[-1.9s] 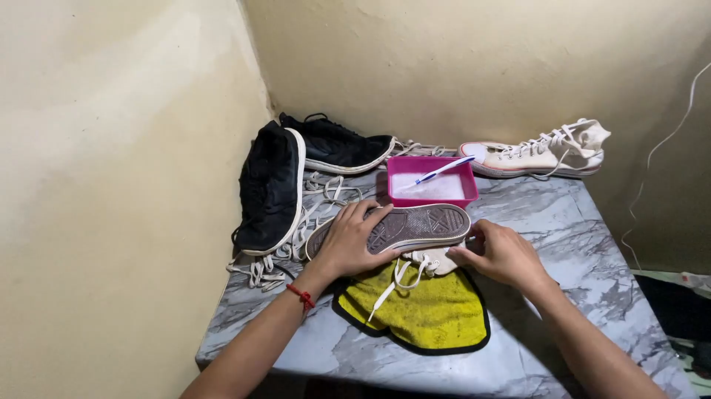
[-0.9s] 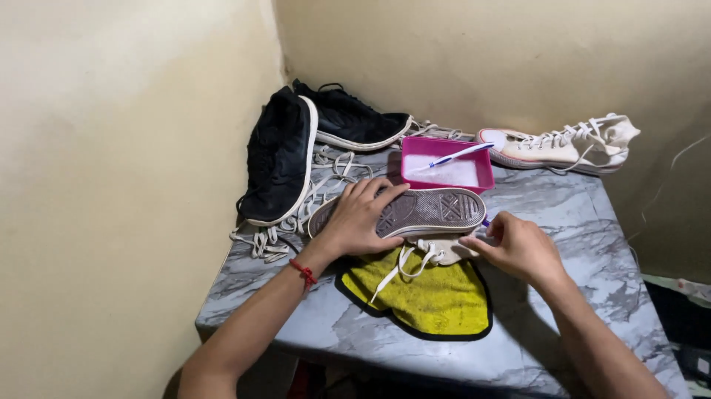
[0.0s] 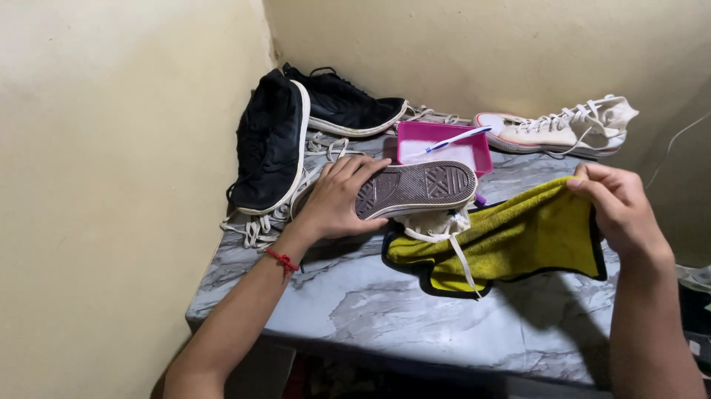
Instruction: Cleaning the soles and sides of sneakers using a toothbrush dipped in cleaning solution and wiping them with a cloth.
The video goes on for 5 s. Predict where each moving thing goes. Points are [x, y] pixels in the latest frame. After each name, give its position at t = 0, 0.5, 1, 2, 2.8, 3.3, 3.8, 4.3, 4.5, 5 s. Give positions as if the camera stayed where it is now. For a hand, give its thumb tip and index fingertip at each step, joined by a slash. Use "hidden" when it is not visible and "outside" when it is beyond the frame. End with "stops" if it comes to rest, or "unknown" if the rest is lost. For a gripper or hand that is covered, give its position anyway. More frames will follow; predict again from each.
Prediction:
white sneaker with brown sole: [389, 193] [387, 201] [389, 205] [386, 204] [383, 206] [374, 207] stops
yellow and grey cloth: [517, 238] [590, 207] [525, 228] [467, 226] [447, 229] [458, 231] [464, 223] [465, 222] [465, 222] [474, 224]
left hand: [385, 221]/[390, 162] [386, 229]/[394, 169] [388, 232]/[398, 172] [388, 234]/[395, 176] [395, 238]/[399, 168] [454, 234]/[453, 191] [445, 214]/[438, 179] [454, 211]/[438, 177] [448, 213]/[444, 179] [468, 210]/[451, 178]
right hand: [571, 180]/[594, 201] [708, 160]/[688, 155] [581, 160]/[582, 181] [437, 223]/[433, 189] [439, 197]/[429, 183] [442, 232]/[449, 174] [456, 228]/[458, 171] [461, 229]/[458, 178] [461, 228]/[459, 178] [473, 234]/[472, 189]

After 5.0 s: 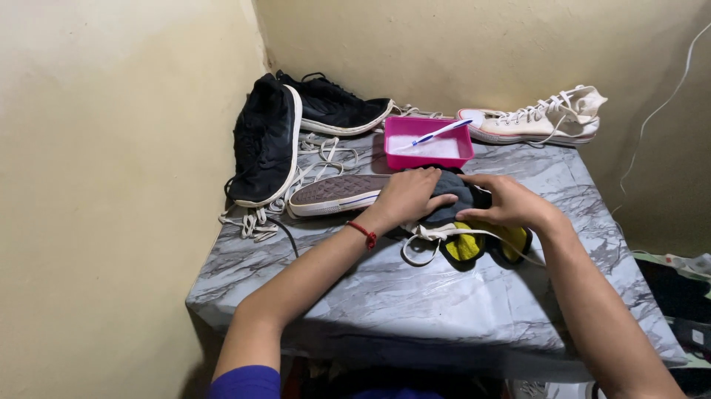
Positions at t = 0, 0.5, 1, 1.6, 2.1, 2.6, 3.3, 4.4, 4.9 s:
yellow and grey cloth: [461, 208] [461, 206] [462, 204] [462, 205] [460, 203] [460, 204] [441, 204] [451, 206] [451, 206]
left hand: [456, 197]/[440, 170] [455, 198]/[448, 175] [459, 199]/[450, 179] [457, 196]/[449, 179] [452, 201]/[445, 177] [444, 203]/[441, 177] [399, 198]/[401, 167] [423, 205]/[427, 185] [428, 198]/[438, 180]
right hand: [461, 218]/[458, 178] [468, 222]/[465, 184] [468, 222]/[464, 183] [467, 220]/[463, 182] [468, 220]/[463, 181] [468, 223]/[462, 183] [468, 207]/[461, 188] stops

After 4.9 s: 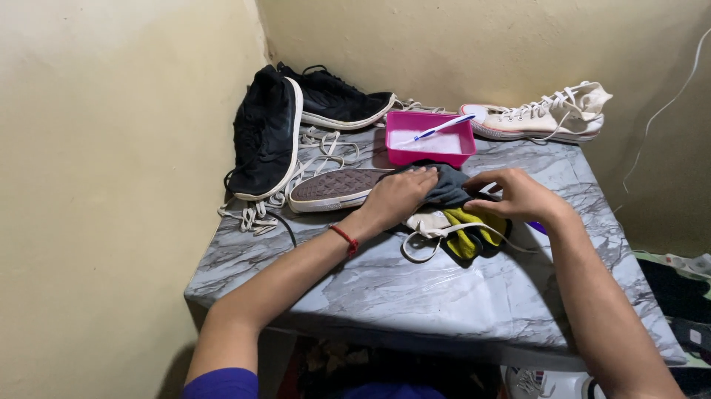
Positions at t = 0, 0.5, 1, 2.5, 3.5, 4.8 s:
yellow and grey cloth: [450, 202] [453, 202] [433, 182] [416, 193] [399, 203] [396, 219]
left hand: [427, 194]/[438, 176] [422, 196]/[439, 176] [377, 170]/[395, 162] [375, 166]/[389, 164] [386, 175]/[372, 185] [367, 161]/[376, 149]
right hand: [466, 207]/[461, 188] [469, 207]/[463, 190] [471, 179]/[469, 163] [481, 179]/[475, 161] [482, 226]/[495, 240] [451, 181]/[462, 187]

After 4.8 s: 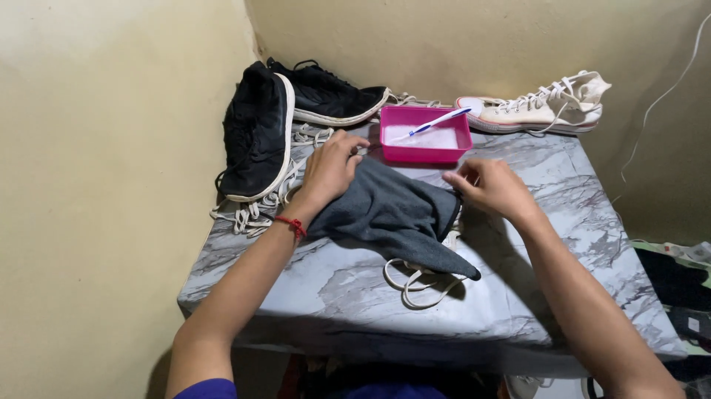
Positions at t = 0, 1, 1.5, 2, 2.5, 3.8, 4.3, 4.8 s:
yellow and grey cloth: [391, 216] [396, 216] [390, 209] [403, 210] [404, 217] stops
left hand: [361, 158]/[370, 146] [367, 170]/[350, 152] [365, 142]/[361, 135] [353, 150]/[351, 115] [400, 219]/[389, 179] [397, 182]/[388, 179] [400, 208]/[387, 179] [414, 209]/[400, 182]
right hand: [446, 177]/[458, 182] [448, 188]/[455, 189] [454, 190]/[460, 191] [472, 176]/[482, 161] [429, 227]/[432, 181] [429, 228]/[430, 173] [439, 186]/[430, 176] [440, 186]/[430, 178]

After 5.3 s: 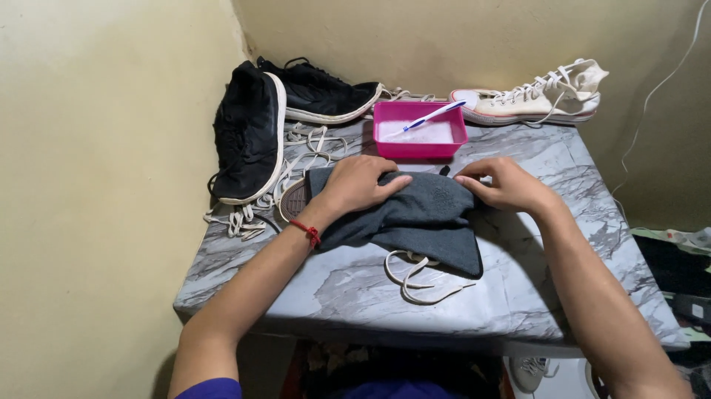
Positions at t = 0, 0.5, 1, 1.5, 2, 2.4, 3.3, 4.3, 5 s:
left hand: [407, 180]/[397, 179] [427, 194]/[409, 178] [443, 207]/[415, 192] [449, 201]/[426, 190] [456, 200]/[438, 184] [468, 204]/[439, 182] [465, 199]/[441, 182] [451, 206]/[444, 187] [446, 184]/[447, 185]

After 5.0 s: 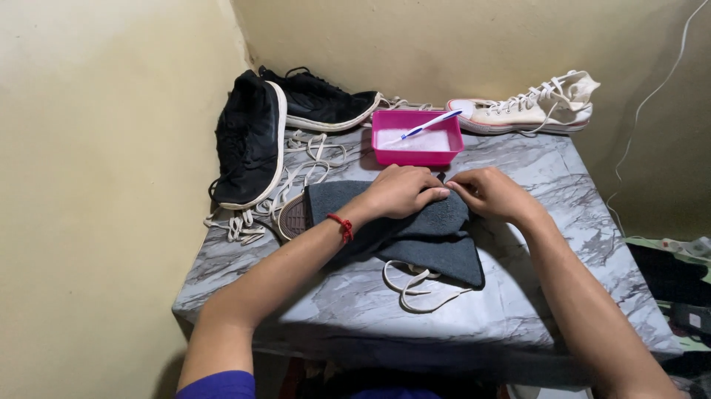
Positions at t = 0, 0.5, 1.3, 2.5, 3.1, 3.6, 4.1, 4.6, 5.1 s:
left hand: [443, 192]/[444, 193] [441, 192]/[441, 189] [436, 209]/[440, 185] [429, 197]/[439, 183] [434, 220]/[433, 190] [427, 195]/[425, 192] [418, 193]/[418, 191] [408, 218]/[399, 196] [401, 193]/[394, 194]
right hand: [450, 183]/[450, 194] [448, 183]/[448, 194] [464, 208]/[460, 205] [453, 187]/[448, 185] [444, 204]/[446, 194] [442, 201]/[445, 191] [444, 201]/[446, 198] stops

